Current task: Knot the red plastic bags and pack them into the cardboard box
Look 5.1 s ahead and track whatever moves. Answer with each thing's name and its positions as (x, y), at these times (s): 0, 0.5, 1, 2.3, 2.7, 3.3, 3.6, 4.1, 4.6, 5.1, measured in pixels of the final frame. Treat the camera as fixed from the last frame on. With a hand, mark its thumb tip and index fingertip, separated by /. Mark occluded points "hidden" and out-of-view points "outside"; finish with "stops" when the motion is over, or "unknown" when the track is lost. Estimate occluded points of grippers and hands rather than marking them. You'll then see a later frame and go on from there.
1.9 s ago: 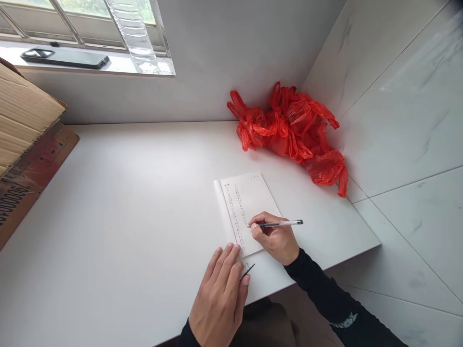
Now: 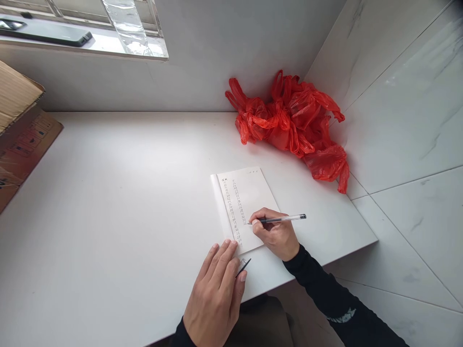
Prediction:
clear pen with black grip: (278, 219) (286, 231) (266, 246) (295, 176) (290, 179) (282, 185) (279, 188) stops
pen cap with black clip: (243, 266) (244, 264) (242, 268) (300, 191) (295, 195) (288, 202) (284, 206) stops
knotted red plastic bag: hidden hidden hidden (260, 110) (247, 106) (214, 151) (187, 211) (198, 236) (193, 253) (195, 247)
right hand: (256, 223)/(251, 226) (262, 233)/(258, 236) (251, 251)/(245, 259) (284, 169)/(287, 172) (233, 102)/(237, 98) (219, 118)/(214, 122) (202, 176)/(193, 179) (191, 201)/(191, 208) (193, 205)/(193, 210) (203, 198)/(202, 203)

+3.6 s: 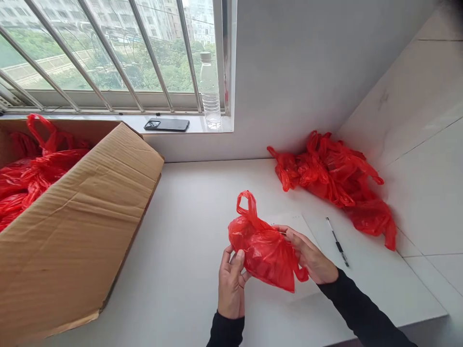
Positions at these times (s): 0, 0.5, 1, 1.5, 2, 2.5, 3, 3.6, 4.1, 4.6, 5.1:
knotted red plastic bag: (263, 251) (272, 272) (269, 286) (268, 281) (268, 286) (268, 286) (273, 284) (277, 275) (260, 258) (259, 255) (255, 252)
left hand: (244, 249)/(240, 244) (264, 269)/(255, 253) (253, 266)/(257, 258) (256, 268)/(257, 259) (261, 272)/(257, 260) (263, 272)/(260, 264) (268, 275)/(263, 261) (273, 279)/(270, 265) (264, 271)/(255, 255) (262, 271)/(254, 256) (261, 267)/(250, 254)
right hand: (286, 231)/(271, 228) (277, 248)/(269, 250) (273, 248)/(269, 251) (277, 243)/(273, 245) (275, 248)/(268, 248) (276, 250)/(269, 250) (270, 264)/(269, 247) (278, 252)/(275, 244) (276, 275)/(270, 242) (276, 278)/(269, 243) (275, 272)/(269, 245)

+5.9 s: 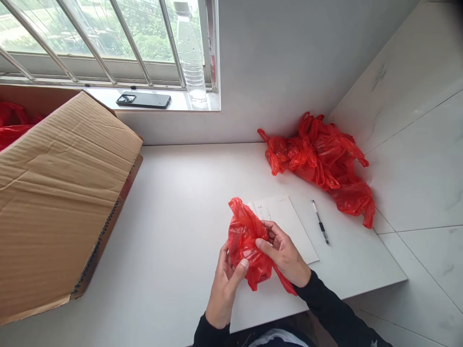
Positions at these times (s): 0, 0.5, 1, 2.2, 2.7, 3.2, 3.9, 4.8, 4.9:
knotted red plastic bag: (250, 246) (227, 247) hidden (196, 221) stops
knotted red plastic bag with orange contents: (278, 153) (278, 153) (278, 153) (267, 258) (271, 266) (272, 266) (269, 256) (264, 241) (263, 240)
left hand: (246, 259)/(240, 238) (222, 244)/(218, 237) unknown
right hand: (258, 239)/(254, 226) (246, 237)/(237, 224) (263, 175)/(261, 169) (295, 224)/(273, 222) (272, 239)/(263, 229) (270, 246)/(265, 243) (274, 250)/(270, 225) (280, 244)/(272, 219) (278, 245)/(272, 220)

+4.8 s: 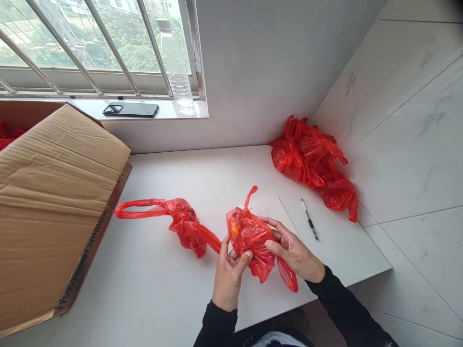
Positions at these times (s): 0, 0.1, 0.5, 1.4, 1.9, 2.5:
left hand: (252, 250)/(234, 229) (251, 250)/(235, 229) (253, 249)/(246, 228) (243, 246)/(237, 230) (246, 250)/(245, 237) (246, 250)/(245, 238)
right hand: (267, 243)/(260, 219) (266, 244)/(260, 220) (261, 254)/(257, 226) (258, 245)/(250, 236) (258, 249)/(252, 243) (261, 240)/(252, 234)

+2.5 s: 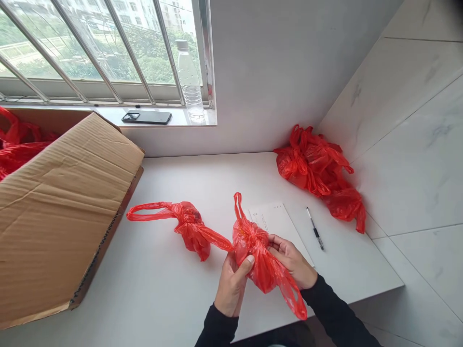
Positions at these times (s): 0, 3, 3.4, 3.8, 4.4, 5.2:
knotted red plastic bag: (192, 228) (150, 175) (146, 169) (152, 169) stops
knotted red plastic bag with orange contents: (255, 253) (173, 175) (171, 164) (177, 168) stops
knotted red plastic bag: (289, 164) (289, 164) (289, 164) (279, 177) (243, 219) (246, 267)
left hand: (252, 255)/(250, 242) (180, 208)/(174, 191) (184, 186)/(181, 177) (208, 216)/(208, 206) (223, 225)/(230, 223) (236, 244)/(239, 244)
right hand: (267, 245)/(258, 239) (275, 193)/(274, 185) (272, 180)/(274, 172) unknown

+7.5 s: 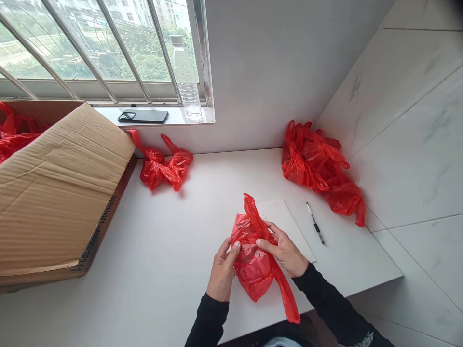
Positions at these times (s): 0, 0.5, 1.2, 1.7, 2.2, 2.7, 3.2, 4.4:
knotted red plastic bag: (253, 255) (254, 251) (256, 248) (228, 238) (187, 165) stops
knotted red plastic bag: hidden hidden hidden (291, 156) (291, 156) (291, 156) (288, 152) (264, 263)
left hand: (244, 243)/(244, 236) (249, 249)/(245, 234) (255, 261)/(242, 236) (225, 230)/(227, 223) (202, 175)/(201, 163) (202, 175)/(198, 164) (224, 208)/(224, 203) (253, 243)/(257, 240)
right hand: (259, 239)/(256, 226) (261, 238)/(258, 222) (265, 231)/(262, 217) (243, 258)/(234, 236) (266, 228)/(259, 223) (288, 178)/(286, 171) (285, 159)/(281, 153) (261, 227)/(258, 232)

